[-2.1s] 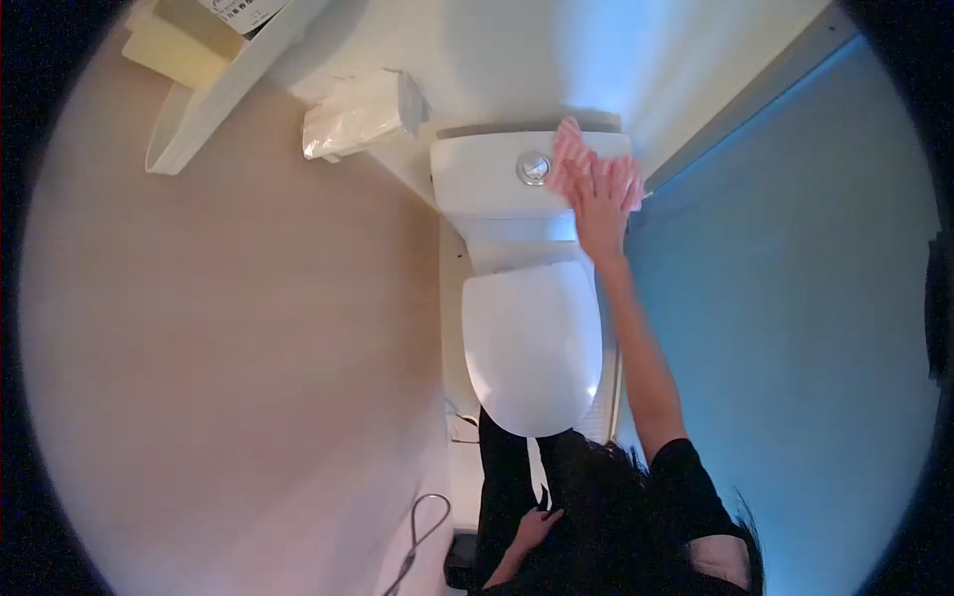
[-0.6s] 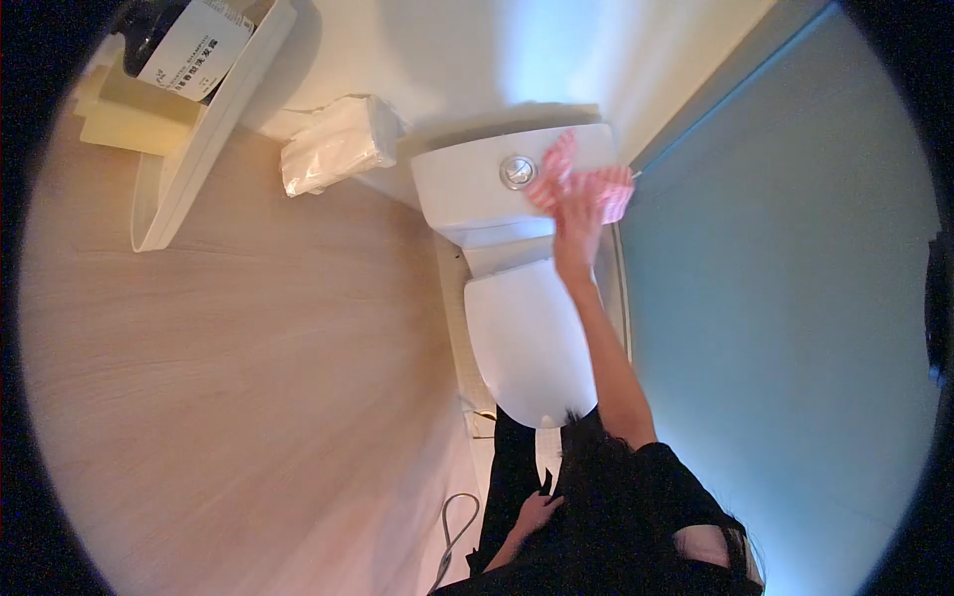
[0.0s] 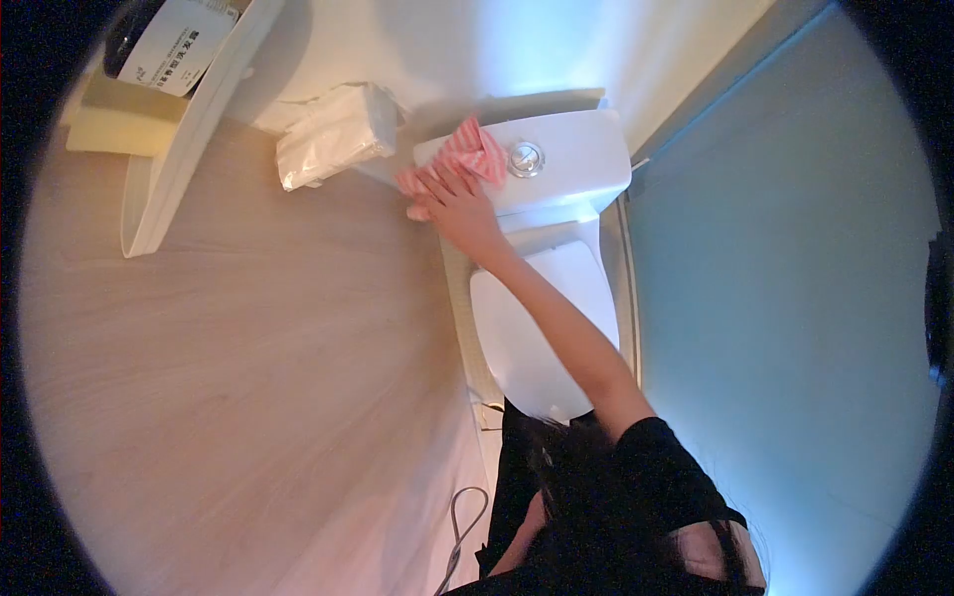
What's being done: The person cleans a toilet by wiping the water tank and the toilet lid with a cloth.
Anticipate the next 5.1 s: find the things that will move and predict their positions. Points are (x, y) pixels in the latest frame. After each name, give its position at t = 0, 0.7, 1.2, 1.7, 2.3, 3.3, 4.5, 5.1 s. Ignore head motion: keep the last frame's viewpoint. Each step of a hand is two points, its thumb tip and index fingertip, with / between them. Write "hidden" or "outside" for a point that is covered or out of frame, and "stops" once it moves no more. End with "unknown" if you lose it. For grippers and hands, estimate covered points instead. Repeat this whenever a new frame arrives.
pink and white striped cloth: (458, 164) (559, 130) (429, 156) (444, 230) (457, 237) (581, 223) (635, 146) (573, 155)
left hand: (562, 496)/(560, 493) (555, 491)/(556, 491) (572, 495)/(571, 492) (578, 499)/(577, 497) (570, 493)/(572, 489) (578, 499)/(581, 491) (582, 400)/(575, 396) (575, 352)/(569, 347)
right hand: (428, 210)/(417, 192) (515, 146)/(513, 129) (410, 207)/(403, 174) (447, 230)/(436, 210) (487, 258)/(472, 239) (612, 227)/(600, 216) (636, 167)/(623, 150) (624, 167)/(617, 160)

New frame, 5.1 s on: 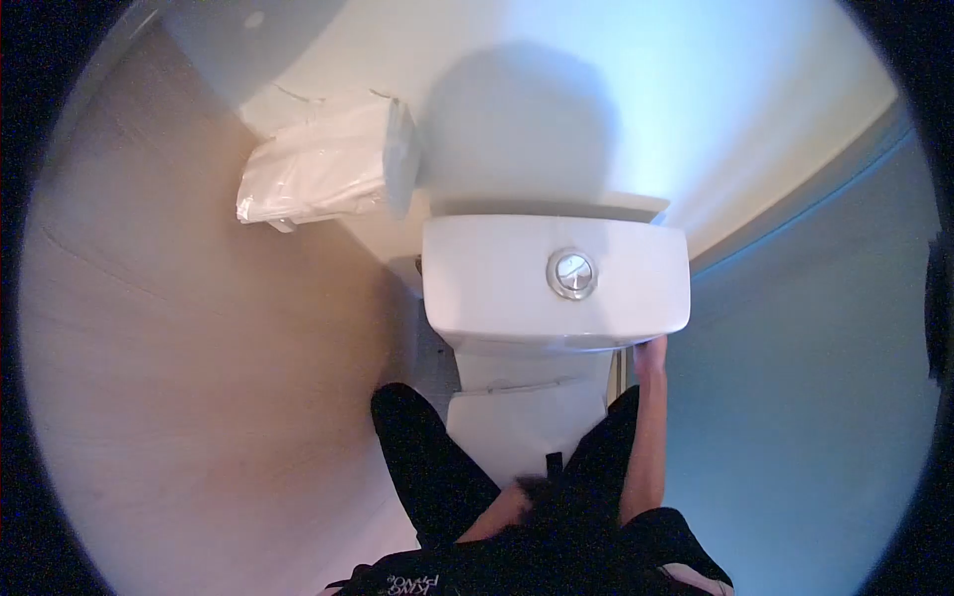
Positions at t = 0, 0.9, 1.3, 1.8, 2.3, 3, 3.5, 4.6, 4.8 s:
pink and white striped cloth: (635, 289) (497, 293) (666, 251) (583, 328) (567, 327) (460, 253) (647, 301) (527, 370) (621, 351)
left hand: (556, 507)/(547, 498) (633, 535)/(656, 517) (546, 493)/(562, 485) (557, 469)/(559, 458) stops
right hand: (657, 305)/(647, 295) (433, 342)/(423, 307) (632, 262)/(626, 229) (526, 356)/(521, 316) (558, 365)/(556, 334) (419, 297)/(423, 260) (636, 315)/(656, 284) (549, 389)/(525, 380) (620, 373)/(604, 360)

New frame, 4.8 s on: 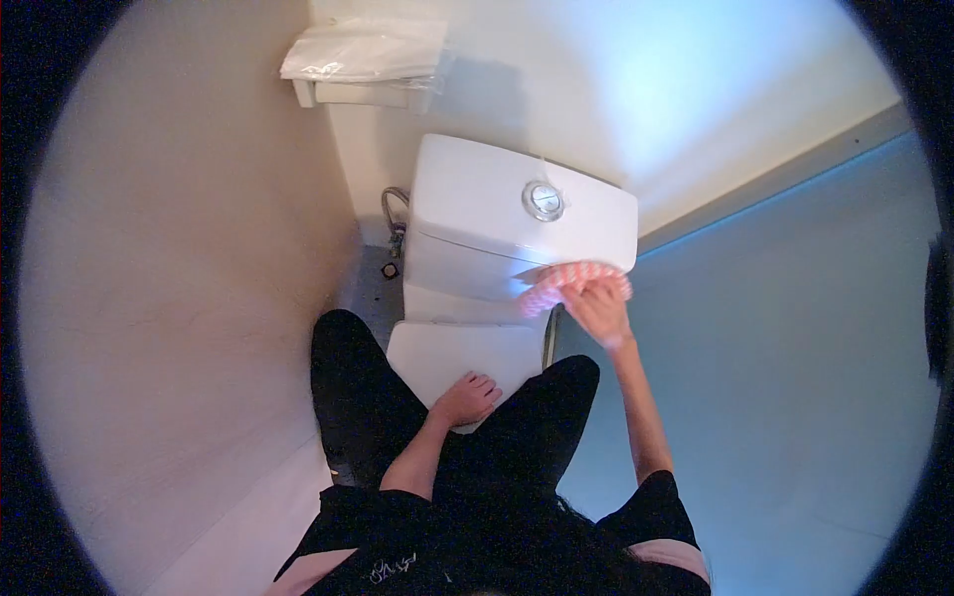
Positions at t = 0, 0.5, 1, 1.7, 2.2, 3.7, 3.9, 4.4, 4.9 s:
pink and white striped cloth: (574, 283) (522, 306) (673, 248) (600, 220) (610, 226) (459, 255) (445, 288) (437, 252) (583, 289)
right hand: (570, 305)/(558, 288) (529, 312)/(533, 305) (718, 238)/(713, 241) (684, 177)/(685, 177) (614, 227)/(628, 204) (461, 272)/(449, 251) (443, 293)/(427, 279) (442, 285)/(425, 262) (602, 310)/(586, 293)

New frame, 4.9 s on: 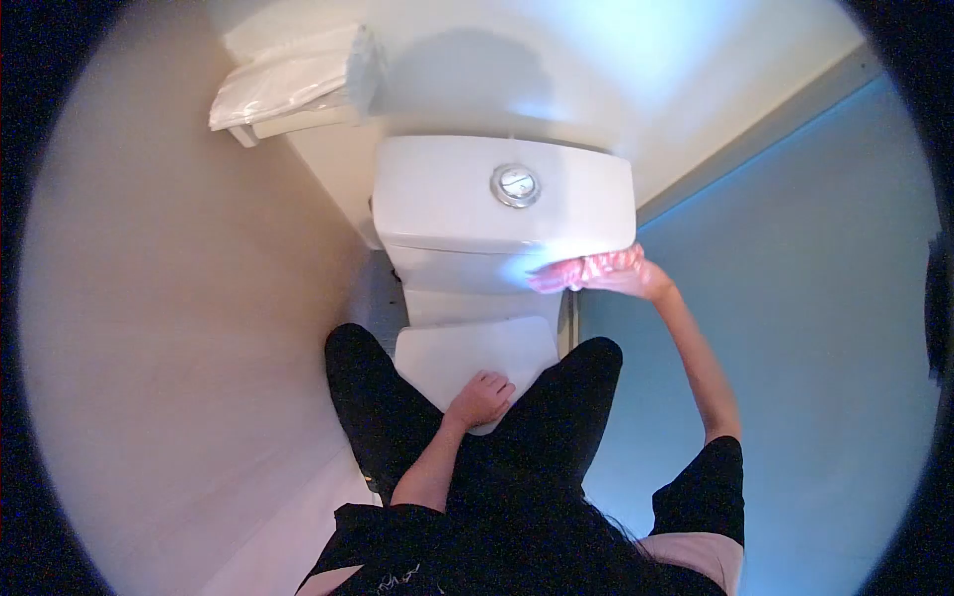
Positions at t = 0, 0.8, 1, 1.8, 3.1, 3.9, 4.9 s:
pink and white striped cloth: (586, 270) (589, 284) (642, 223) (596, 189) (439, 198) (611, 265) (485, 259)
right hand: (611, 291)/(589, 274) (595, 263)/(582, 262) (641, 232)/(622, 216) (598, 189)/(592, 167) (424, 206)/(426, 170) (596, 255)/(583, 253) (477, 278)/(467, 266)

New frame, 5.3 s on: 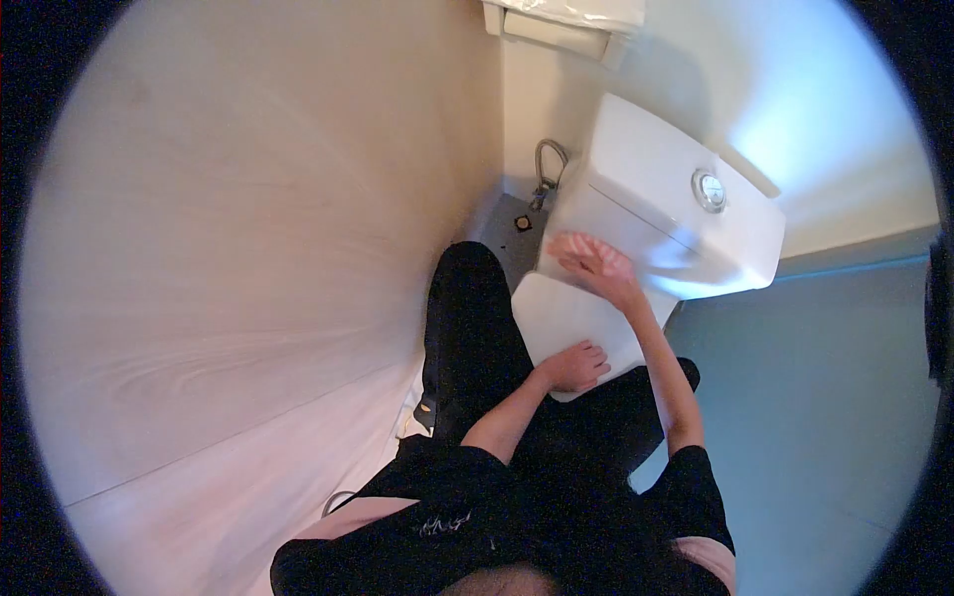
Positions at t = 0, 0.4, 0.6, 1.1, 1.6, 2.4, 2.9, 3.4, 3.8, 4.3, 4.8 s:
pink and white striped cloth: (587, 255) (668, 171) (641, 177) (695, 212) (709, 180) (608, 215) (638, 187) (637, 213) (600, 228) (583, 236) (610, 200)
left hand: (594, 383)/(600, 371) (593, 384)/(600, 372) (595, 382)/(602, 370) (471, 329)/(451, 311) (465, 320)/(458, 316) (434, 333)/(461, 316) (423, 333)/(441, 304) (432, 336)/(447, 321) (433, 338)/(436, 323) (435, 339)/(444, 322) (447, 328)/(454, 313)
right hand: (582, 264)/(571, 246) (644, 185)/(662, 150) (622, 202)/(626, 168) (686, 241)/(705, 212) (698, 202)/(706, 172) (611, 248)/(606, 228) (629, 218)/(637, 194) (634, 246)/(627, 226) (605, 256)/(599, 237) (597, 262)/(578, 244) (610, 235)/(607, 215)

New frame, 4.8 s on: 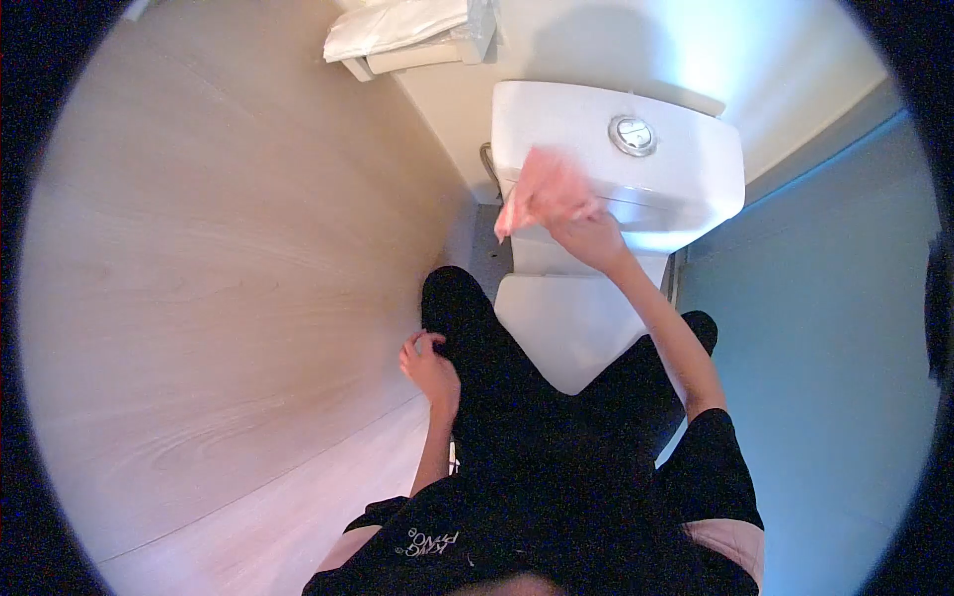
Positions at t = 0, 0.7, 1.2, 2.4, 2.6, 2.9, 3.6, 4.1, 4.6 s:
pink and white striped cloth: (547, 189) (512, 223) (559, 152) (540, 165) (627, 140) (679, 157) (513, 111) (725, 162) (685, 236)
left hand: (438, 352)/(439, 337) (519, 278)/(500, 274) (518, 278)/(502, 273) (520, 279)/(503, 273) (520, 280)/(504, 274) (521, 281)/(505, 275) (521, 281)/(504, 275) (522, 282)/(505, 276) (487, 298)/(474, 279)
right hand: (559, 222)/(548, 204) (534, 246)/(523, 232) (549, 197)/(532, 170) (565, 213)/(552, 180) (607, 202)/(623, 159) (676, 180)/(710, 140) (510, 115)/(514, 94) (740, 174)/(752, 162) (661, 225)/(666, 213)

